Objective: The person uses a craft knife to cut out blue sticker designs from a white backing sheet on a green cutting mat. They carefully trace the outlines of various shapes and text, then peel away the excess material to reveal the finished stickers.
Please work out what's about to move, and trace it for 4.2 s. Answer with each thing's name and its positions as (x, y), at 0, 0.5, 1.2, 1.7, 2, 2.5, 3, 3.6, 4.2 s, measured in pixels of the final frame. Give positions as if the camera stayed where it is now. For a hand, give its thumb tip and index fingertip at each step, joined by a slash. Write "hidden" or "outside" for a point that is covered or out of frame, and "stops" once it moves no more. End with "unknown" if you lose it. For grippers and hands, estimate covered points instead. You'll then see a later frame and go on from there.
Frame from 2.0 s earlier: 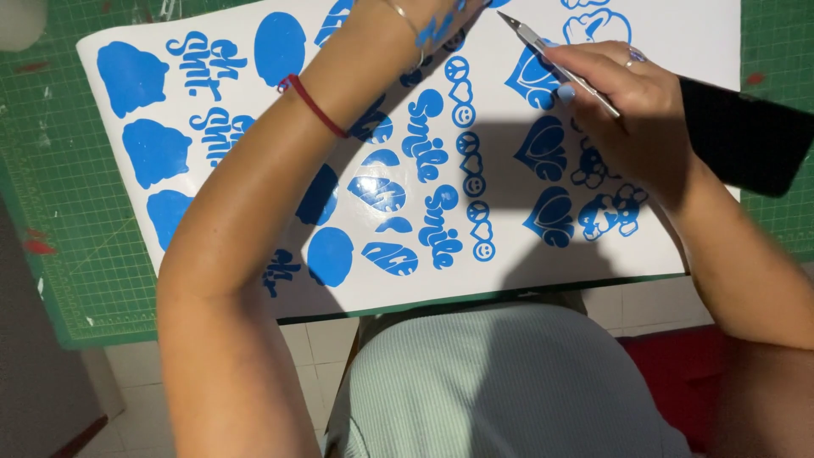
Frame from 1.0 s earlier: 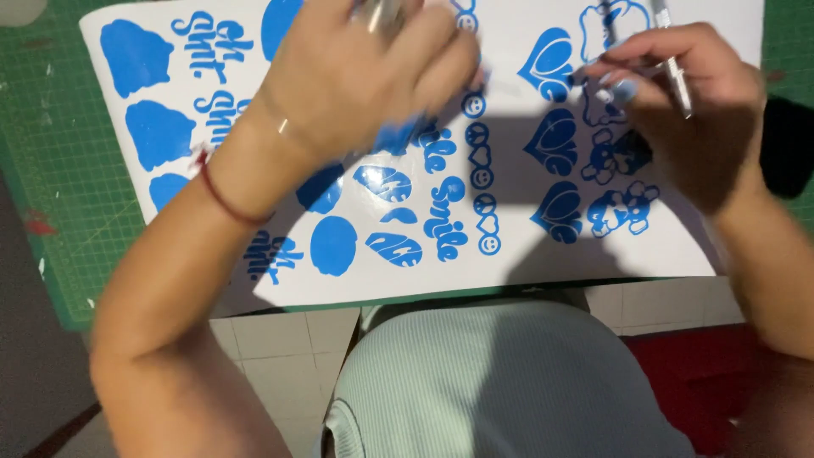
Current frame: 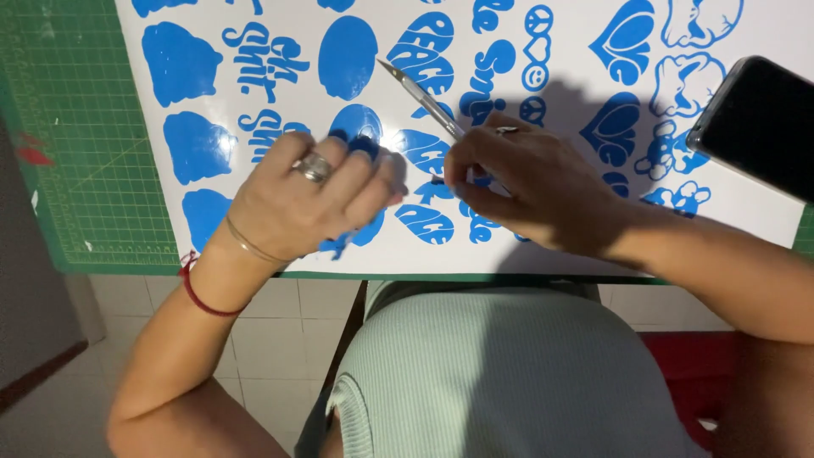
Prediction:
silver craft knife: (445, 121) (422, 134) (409, 121) (401, 138) (395, 154) (436, 152) (440, 154) (493, 199) (563, 175)
irregular blue vinyl strip: (436, 183) (417, 187) (431, 188) (434, 198) (408, 207) (418, 204) (421, 201) (432, 214) (437, 221)
left hand: (411, 186)/(391, 158) (392, 183)/(406, 178) (384, 184)/(398, 173) (372, 205)/(380, 189) (399, 216)/(405, 198) (407, 211)/(410, 202) (406, 209)/(410, 201) (414, 230)/(417, 223) (407, 226)/(413, 223)
right hand: (456, 189)/(456, 179) (438, 189)/(433, 183) (439, 174)/(429, 164) (457, 199)/(426, 182) (450, 208)/(435, 211) (449, 218)/(449, 211) (447, 221)/(440, 210) (495, 258)/(490, 255) (543, 244)/(553, 231)

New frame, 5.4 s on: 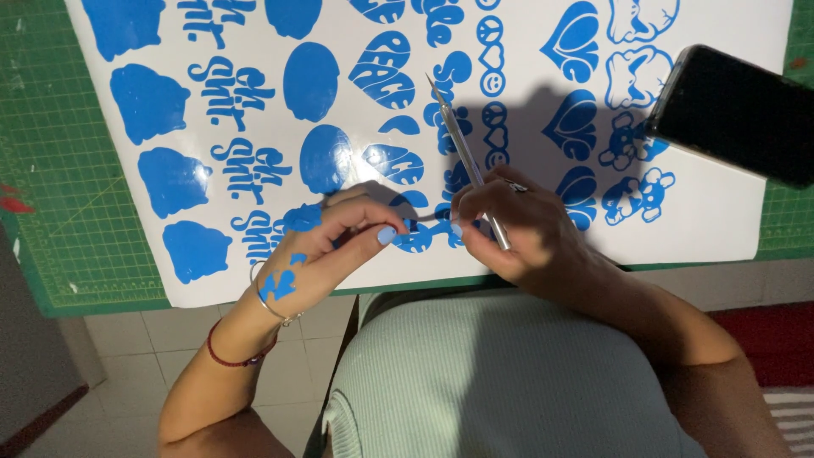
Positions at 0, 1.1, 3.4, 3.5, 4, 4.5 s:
silver craft knife: (467, 162) (495, 162) hidden outside outside hidden
irregular blue vinyl strip: (427, 221) (459, 221) outside outside (483, 79) (377, 58)
left hand: (386, 233)/(403, 240) (395, 252)/(420, 233) (483, 18)/outside (470, 17)/outside (498, 59)/(505, 35) (453, 11)/outside
right hand: (460, 220)/(459, 225) (478, 214)/(484, 221) outside outside (503, 55)/(526, 24) unknown

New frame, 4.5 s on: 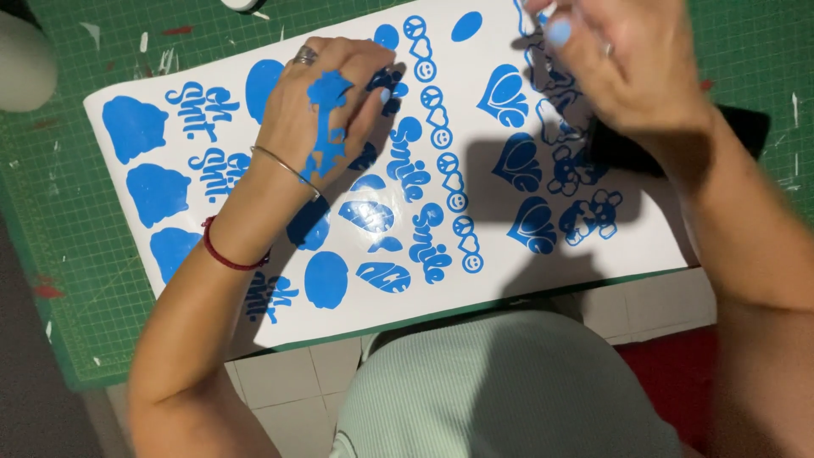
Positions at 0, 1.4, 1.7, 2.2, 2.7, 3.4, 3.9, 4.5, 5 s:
silver craft knife: hidden (543, 70) (543, 79) (539, 74) (610, 28) (505, 118) (418, 257) (546, 67) (545, 52)
oval blue vinyl scrap: (467, 25) (467, 25) (467, 25) (467, 25) (473, 13) (484, 131) (401, 197) hidden hidden
left hand: (378, 88)/(393, 59) (441, 15)/(435, 27) (410, 41)/(400, 44) (459, 10)/(448, 23) outside/(432, 22) (456, 165)/(456, 147) (442, 178)/(427, 185) (361, 146)/(376, 131) (431, 31)/(454, 12)

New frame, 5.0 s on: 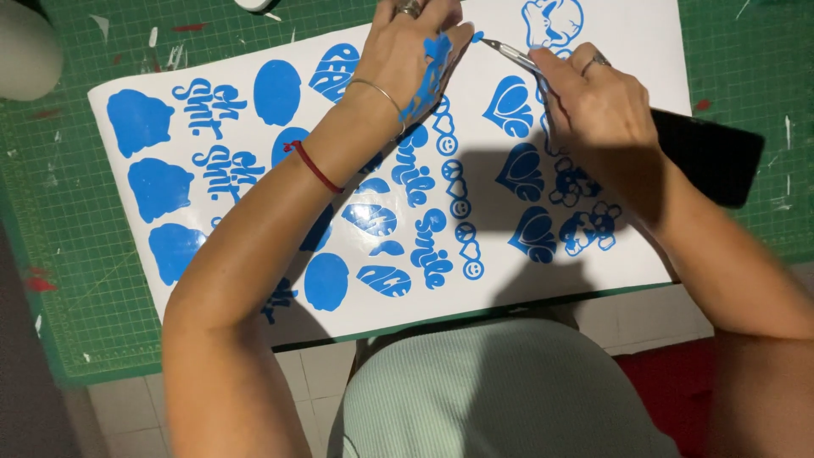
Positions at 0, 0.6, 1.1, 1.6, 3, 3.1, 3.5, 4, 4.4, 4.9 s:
silver craft knife: (547, 73) (549, 72) (553, 75) (661, 114) (534, 211) (530, 216) (524, 224) (515, 239) (504, 245) (494, 248)
left hand: (438, 46)/(461, 29) (454, 31)/(460, 23) (438, 23)/(424, 41) (388, 140)/(391, 138) (277, 295)/(292, 293) (282, 294)/(292, 290) (296, 300)/(300, 292) (282, 294)/(282, 296) (278, 296)/(278, 302) (281, 284)/(295, 282)
right hand: (555, 84)/(541, 50) (558, 80)/(540, 50) (568, 79)/(548, 53) (681, 142)/(672, 111) (534, 248)/(530, 227) (530, 250)/(522, 231) (525, 252)/(515, 232) (514, 264)/(502, 247) (505, 262)/(494, 252) (511, 276)/(486, 250)

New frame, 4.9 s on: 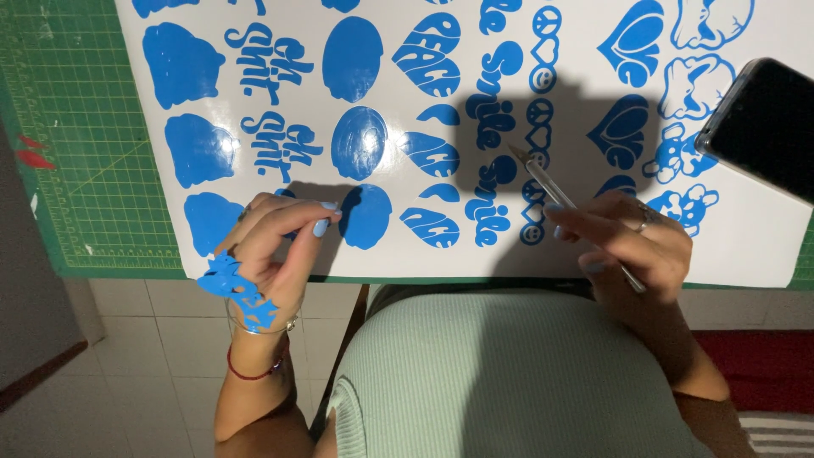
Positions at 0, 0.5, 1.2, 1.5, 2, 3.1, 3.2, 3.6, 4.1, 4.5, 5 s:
silver craft knife: (576, 218) (570, 208) (503, 251) (458, 222) (464, 244) (461, 250) (461, 251) (454, 247) stops
left hand: (316, 214)/(332, 214) (324, 225)/(333, 222) (326, 232)/(305, 204) (353, 250)/(320, 195) (344, 235)/(320, 206) (327, 241)/(343, 235) (330, 246)/(347, 236) (353, 226)/(355, 226) (365, 229)/(359, 231) stops
right hand: (593, 255)/(562, 218) (580, 238)/(561, 202) (497, 279)/(478, 247) (474, 235)/(441, 213) (458, 258)/(448, 251) (448, 260)/(432, 251) (446, 260)/(431, 249) (438, 253)/(426, 248) stops

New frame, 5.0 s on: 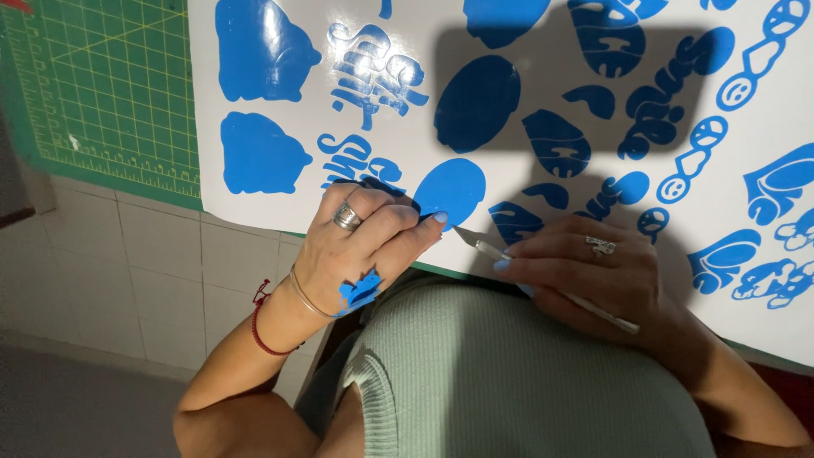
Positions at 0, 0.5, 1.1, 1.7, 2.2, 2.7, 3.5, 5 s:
left hand: (437, 221)/(440, 225) (435, 214)/(440, 217) (435, 217)/(440, 219) (431, 219)/(443, 225) (434, 220)/(442, 226) (433, 222)/(443, 225) (439, 217)/(451, 212) (455, 222)/(450, 215)

